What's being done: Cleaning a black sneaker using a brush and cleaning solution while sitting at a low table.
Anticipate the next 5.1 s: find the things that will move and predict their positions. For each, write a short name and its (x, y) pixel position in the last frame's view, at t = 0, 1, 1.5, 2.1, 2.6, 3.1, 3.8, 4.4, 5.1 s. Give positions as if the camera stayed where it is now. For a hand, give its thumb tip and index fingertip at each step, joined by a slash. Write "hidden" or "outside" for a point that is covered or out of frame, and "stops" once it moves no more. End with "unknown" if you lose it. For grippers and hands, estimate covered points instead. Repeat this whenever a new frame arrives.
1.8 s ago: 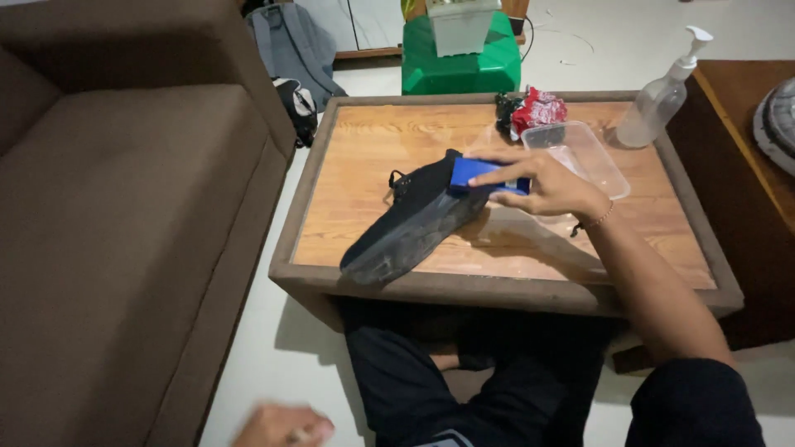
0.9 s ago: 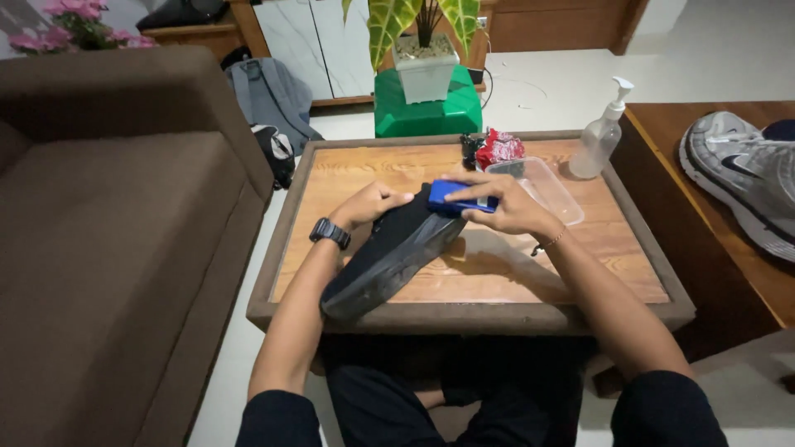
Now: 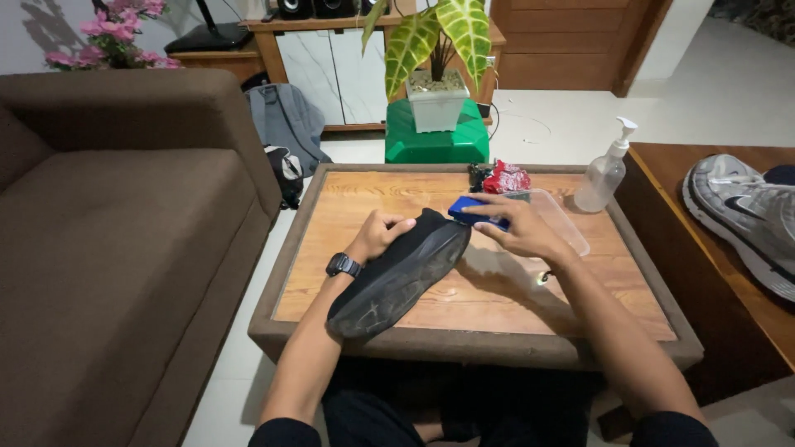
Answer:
blue scrub brush: (477, 214) (456, 221) (467, 215) (474, 215) (468, 225) (471, 218) (476, 226) (477, 206) (471, 212)
left hand: (411, 222)/(394, 240) (407, 213)/(391, 232) (408, 211)/(396, 229) (407, 210)/(393, 227) (405, 208)/(394, 225) (402, 208)/(388, 226) stops
right hand: (480, 227)/(464, 214) (463, 238)/(446, 219) (474, 227)/(457, 211) (480, 229)/(466, 212) (480, 244)/(468, 227) (481, 235)/(466, 217) (492, 239)/(477, 222) (482, 227)/(474, 206) (485, 223)/(474, 211)

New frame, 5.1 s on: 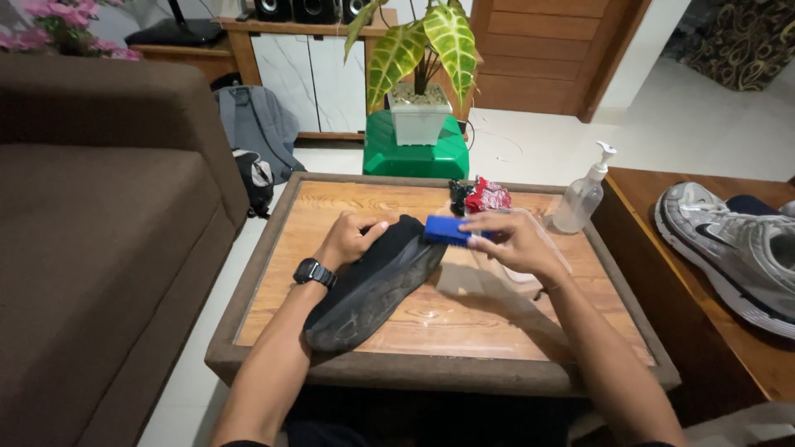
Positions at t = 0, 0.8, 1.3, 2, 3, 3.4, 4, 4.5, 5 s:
blue scrub brush: (457, 231) (457, 231) (507, 210) (443, 237) (449, 236) (451, 230) (448, 232) (452, 228) (453, 228)
right hand: (471, 243)/(461, 230) (463, 247)/(456, 224) (504, 230)/(505, 207) (455, 250)/(439, 235) (460, 259)/(442, 235) (460, 252)/(443, 229) stops

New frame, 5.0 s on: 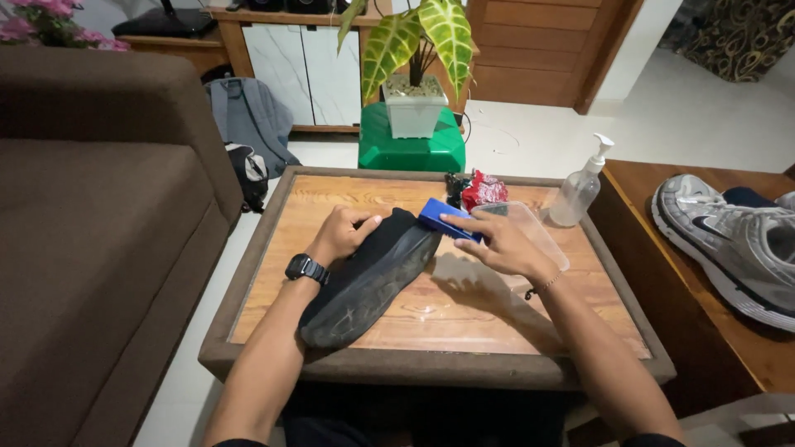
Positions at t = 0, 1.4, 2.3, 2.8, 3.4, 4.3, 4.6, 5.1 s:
blue scrub brush: (450, 221) (460, 225) (511, 222) (458, 208) (443, 230) (448, 223) (450, 228) (448, 233)
right hand: (457, 246)/(443, 220) (462, 246)/(453, 216) (510, 222)/(506, 218) (470, 239)/(466, 213) (456, 254)/(441, 227) (457, 248)/(446, 221) (460, 253)/(446, 223) (460, 253)/(443, 227)

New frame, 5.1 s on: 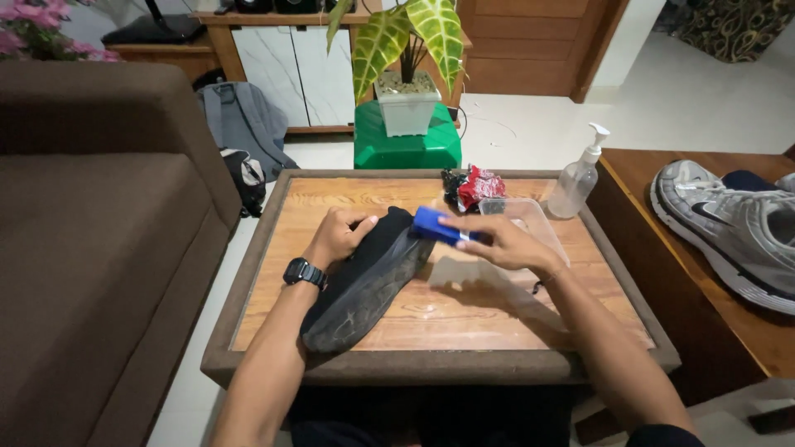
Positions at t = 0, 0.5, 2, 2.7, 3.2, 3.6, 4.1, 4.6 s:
blue scrub brush: (446, 228) (448, 227) (428, 242) (441, 227) (507, 203) (503, 219) (408, 226) (433, 220)
right hand: (458, 248)/(440, 223) (461, 240)/(442, 220) (442, 260)/(421, 238) (452, 252)/(442, 211) (506, 220)/(523, 201) (507, 242)/(526, 230) (417, 242)/(399, 217) (428, 235)/(422, 218)

